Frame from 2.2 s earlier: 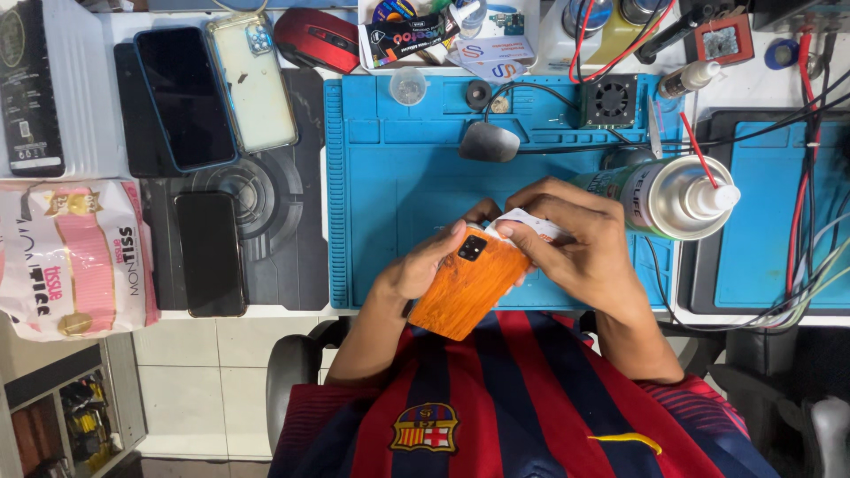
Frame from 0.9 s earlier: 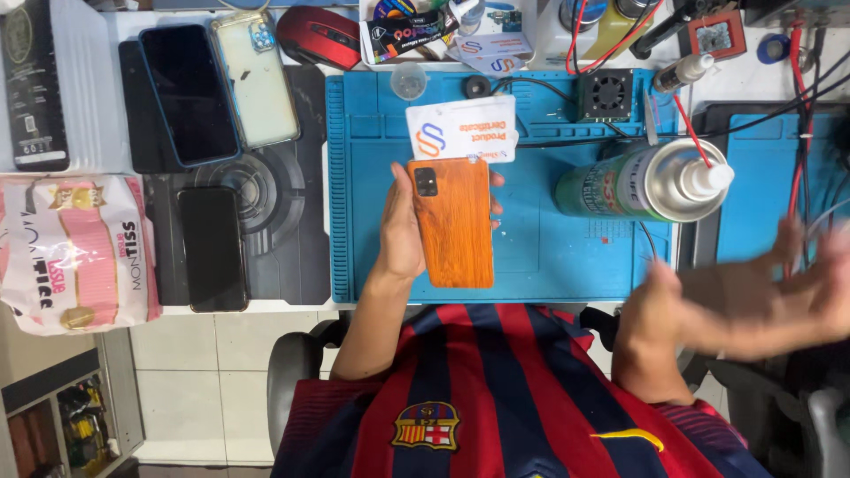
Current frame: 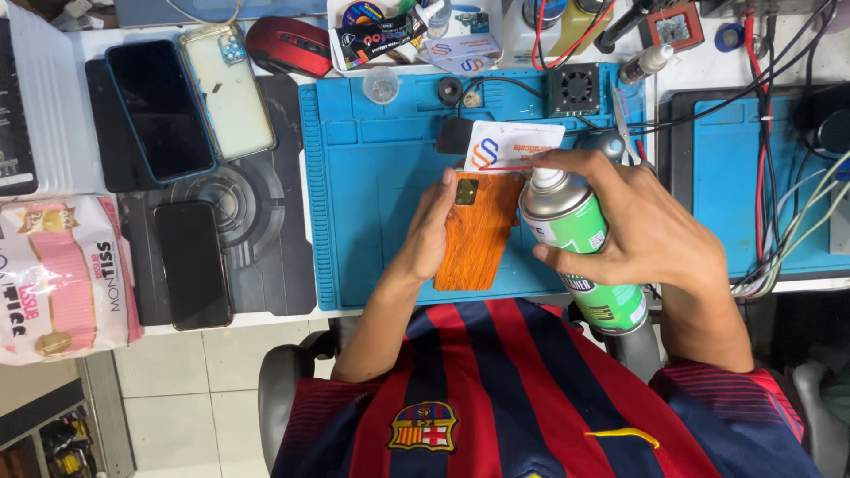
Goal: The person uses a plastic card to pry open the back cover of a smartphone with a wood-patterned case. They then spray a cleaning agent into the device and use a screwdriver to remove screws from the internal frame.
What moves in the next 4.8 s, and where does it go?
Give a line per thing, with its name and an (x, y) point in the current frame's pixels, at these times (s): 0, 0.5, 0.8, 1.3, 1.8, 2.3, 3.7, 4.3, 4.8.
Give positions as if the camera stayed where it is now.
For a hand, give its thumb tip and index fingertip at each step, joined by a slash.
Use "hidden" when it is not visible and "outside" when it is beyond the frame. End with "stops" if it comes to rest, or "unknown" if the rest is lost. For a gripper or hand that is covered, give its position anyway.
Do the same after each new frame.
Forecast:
smartphone: (478, 230) (481, 230) (482, 230) (475, 225) (462, 260) (435, 291) (447, 267) (445, 270) (439, 267)
wood-patterned phone back cover: (478, 230) (481, 230) (482, 230) (475, 225) (462, 260) (435, 291) (447, 269) (445, 273) (439, 274)
white plastic pry card: (514, 146) (518, 147) (518, 146) (503, 132) (521, 184) (515, 246) (546, 241) (537, 236) (531, 231)
green cleaner spray can: (584, 252) (587, 245) (586, 244) (640, 176) (648, 188) stops
left hand: (446, 171)/(500, 179) (452, 170)/(508, 183) (451, 169)/(508, 182) (431, 166)/(504, 167) (440, 196)/(506, 209) (449, 238)/(489, 269) (481, 219)/(503, 270) (480, 225)/(498, 276) (490, 230)/(478, 282)
right hand: (545, 252)/(548, 157) (546, 242)/(550, 151) (548, 241)/(552, 153) (606, 192)/(768, 128) (638, 218)/(799, 160) (500, 256)/(508, 228) (523, 242)/(519, 231) (520, 240)/(518, 228) (512, 239)/(523, 235)

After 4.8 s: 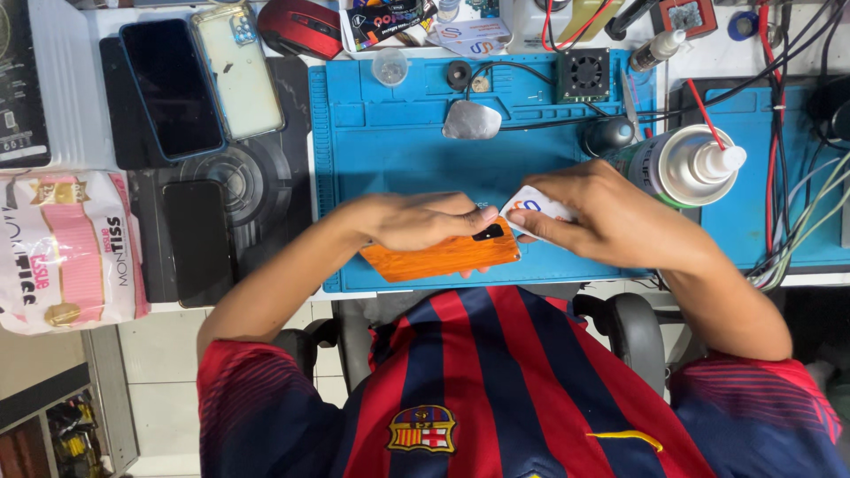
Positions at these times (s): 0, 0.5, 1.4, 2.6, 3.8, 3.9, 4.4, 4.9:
smartphone: (442, 250) (441, 253) (476, 196) (471, 190) (484, 187) (487, 183) (490, 194) (484, 199)
wood-patterned phone back cover: (442, 256) (441, 258) (472, 197) (464, 195) hidden hidden hidden hidden
white plastic pry card: (537, 212) (534, 218) (535, 208) (516, 252) (540, 194) (548, 188) (545, 192) (546, 208)
left hand: (495, 210)/(481, 267) (500, 221)/(461, 256) (408, 141)/(438, 117) (421, 159)/(450, 147) (518, 202)/(477, 176) (517, 202)/(477, 177) (513, 203)/(487, 186) (514, 204)/(492, 201)
right hand: (517, 220)/(528, 217) (512, 226)/(515, 218) (504, 210)/(522, 190) (514, 226)/(523, 203) (535, 187)/(537, 172) (533, 184)/(539, 173) (530, 190)/(541, 179) (542, 214)/(544, 195)

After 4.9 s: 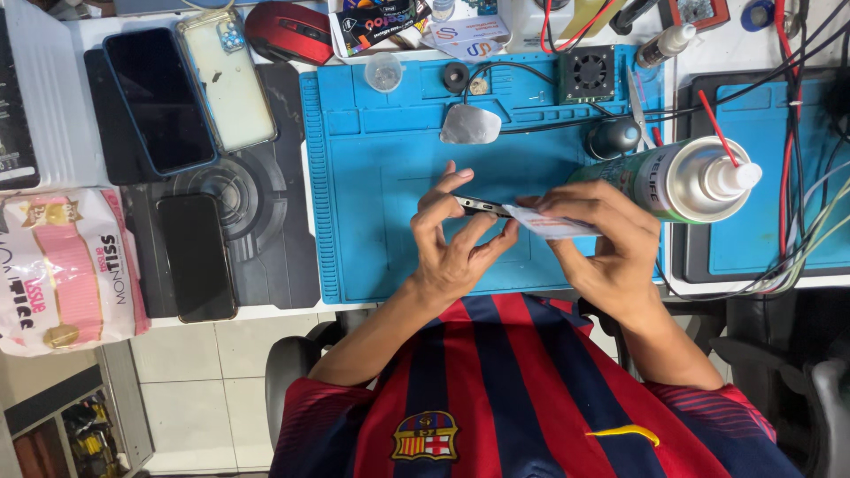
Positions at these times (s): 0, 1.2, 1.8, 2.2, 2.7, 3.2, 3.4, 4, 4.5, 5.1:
smartphone: (486, 210) (480, 233) (493, 228) (491, 225) (494, 223) (491, 225) (492, 230) (492, 235) (484, 228) (484, 221)
wood-patterned phone back cover: hidden (478, 260) (496, 257) (494, 252) (495, 250) (492, 252) (492, 256) (493, 262) (484, 255) (482, 246)
white plastic pry card: (550, 222) (534, 240) (543, 236) (541, 234) (546, 236) (555, 246) (551, 244) (542, 249) (535, 245) (536, 235)
left hand: (518, 213)/(494, 214) (500, 254)/(474, 250) (498, 261)/(502, 250) (489, 256)/(499, 246) (484, 257)/(503, 247) (484, 263)/(501, 251) (489, 262)/(502, 248) (486, 267)/(500, 254) (475, 257)/(492, 250) (475, 259)/(491, 246)
right hand: (546, 227)/(548, 210) (523, 241)/(533, 225) (534, 232)/(530, 223) (530, 226)/(525, 217) (542, 229)/(539, 225) (537, 234)/(536, 228) (533, 239)/(531, 223) (528, 242)/(526, 228) (529, 240)/(520, 223) (517, 224)/(517, 224)

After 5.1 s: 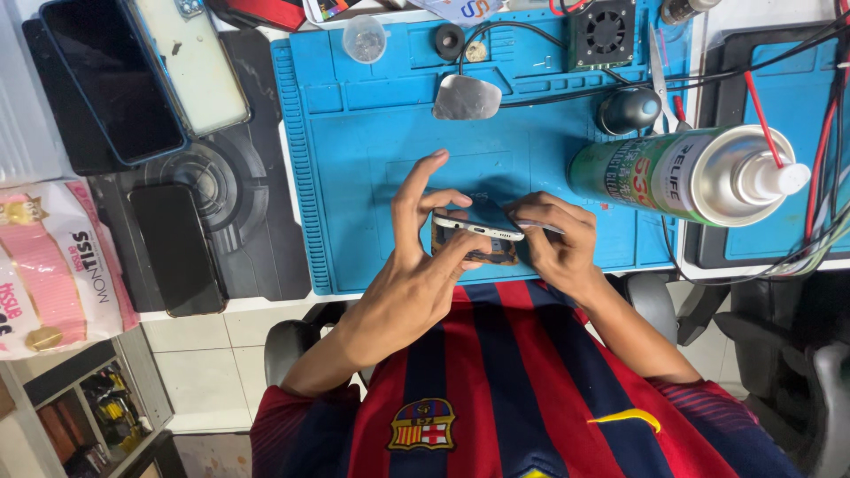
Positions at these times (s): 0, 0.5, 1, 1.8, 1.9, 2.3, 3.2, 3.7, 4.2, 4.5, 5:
smartphone: (478, 219) (478, 219) (482, 224) (481, 208) (481, 207) (480, 221) (466, 215) (445, 158) (438, 157) stops
wood-patterned phone back cover: (477, 247) (478, 246) (479, 250) (482, 231) (482, 229) (480, 237) (469, 236) (462, 192) (456, 189) stops
white plastic pry card: (539, 226) (544, 233) (536, 243) (537, 223) (536, 222) (538, 217) (543, 209) (536, 166) (530, 159) stops
green cleaner spray can: (677, 173) (677, 173) (677, 173) (677, 173) (677, 173) (677, 173) (664, 161) (590, 270) (579, 270) (574, 267) (573, 265)
left hand: (469, 259)/(486, 249) (471, 259)/(486, 249) (474, 260)/(485, 248) (488, 246)/(486, 235) (492, 245)/(486, 231) (487, 266)/(496, 236) (474, 245)/(482, 231) (452, 181)/(451, 169) (447, 180)/(445, 166) stops
right hand: (518, 213)/(518, 214) (520, 220)/(525, 214) (523, 225)/(524, 214) (527, 210)/(524, 203) (529, 211)/(524, 204) (521, 215)/(520, 209) (611, 193)/(798, 176) (559, 283)/(590, 201) (541, 270)/(559, 184) stops

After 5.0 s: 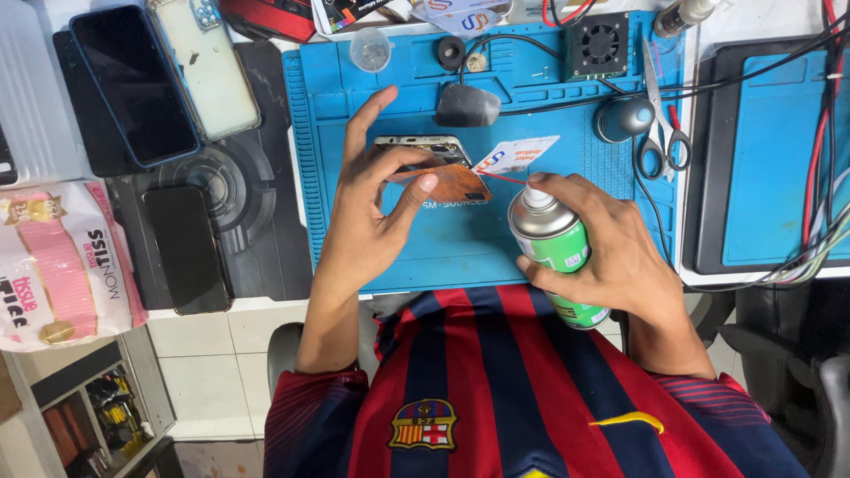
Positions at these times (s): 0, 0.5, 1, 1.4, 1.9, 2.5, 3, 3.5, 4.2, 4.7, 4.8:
smartphone: (429, 153) (454, 197) (464, 220) (471, 231) (481, 205) (479, 211) (479, 204) (460, 183) (471, 193) (476, 198) (475, 198)
wood-patterned phone back cover: (448, 183) (458, 218) (463, 243) (469, 246) (477, 223) (469, 242) (468, 240) (445, 199) (444, 251) (436, 296) (444, 314)
white plastic pry card: (517, 155) (532, 206) (531, 221) (532, 239) (533, 220) (527, 216) (543, 219) (524, 215) (544, 263) (549, 266) (549, 267)
green cleaner spray can: (559, 258) (688, 169) (641, 165) stops
left hand: (436, 175)/(436, 162) (466, 232)/(468, 212) (477, 248)/(476, 226) (479, 244)/(471, 228) (492, 234)/(489, 207) (477, 238)/(484, 230) (479, 246)/(479, 236) (456, 207)/(459, 177) (434, 270)/(441, 251) (422, 317)/(454, 280) (417, 334)/(454, 293)
right hand: (528, 262)/(543, 178) (632, 186)/(844, 165) (570, 236)/(717, 198) (516, 240)/(522, 226) (523, 218)/(522, 209) (517, 221)/(514, 213) (524, 214)/(529, 211) (504, 208)/(509, 184) (510, 246)/(534, 211) (517, 244)/(543, 225) (519, 245)/(545, 226)

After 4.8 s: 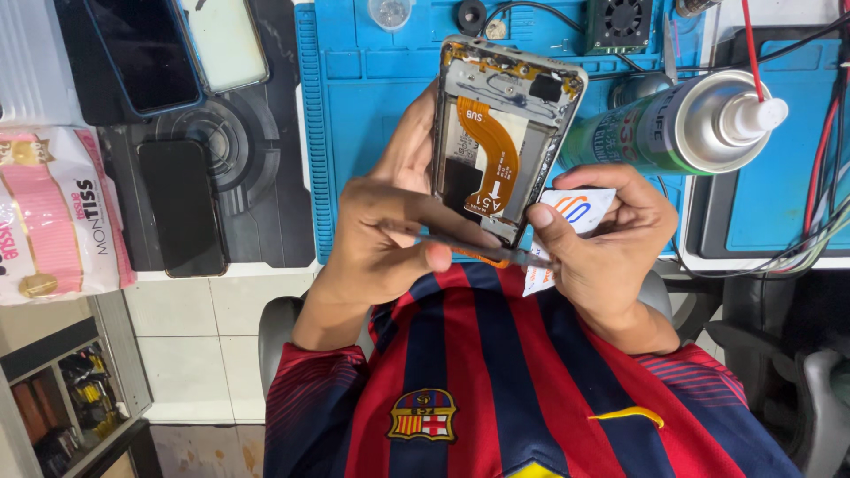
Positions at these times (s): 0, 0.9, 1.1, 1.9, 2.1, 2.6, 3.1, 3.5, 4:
smartphone: (501, 146) (522, 195) (525, 200) (435, 119) (439, 123) (465, 130) (473, 131) (481, 104) (462, 169)
wood-patterned phone back cover: (471, 252) (514, 337) (512, 335) (426, 139) (432, 145) (462, 146) (467, 144) (455, 121) (430, 167)
white plastic pry card: (564, 230) (577, 231) (577, 236) (531, 191) (524, 195) (532, 214) (533, 218) (532, 214) (524, 188)
left hand: (445, 268)/(480, 235) (505, 319)/(517, 314) (491, 322)/(509, 313) (460, 163)/(454, 131) (466, 163)/(461, 131) (475, 169)/(467, 134) (477, 163)/(471, 135) (452, 156)/(461, 116) (415, 180)/(437, 163)
right hand: (535, 206)/(562, 188) (552, 223)/(582, 199) (552, 232)/(589, 205) (527, 186)/(551, 154) (518, 197)/(520, 180) (505, 216)/(500, 195) (508, 223)/(498, 196) (504, 221)/(507, 202) (532, 127)/(504, 147)

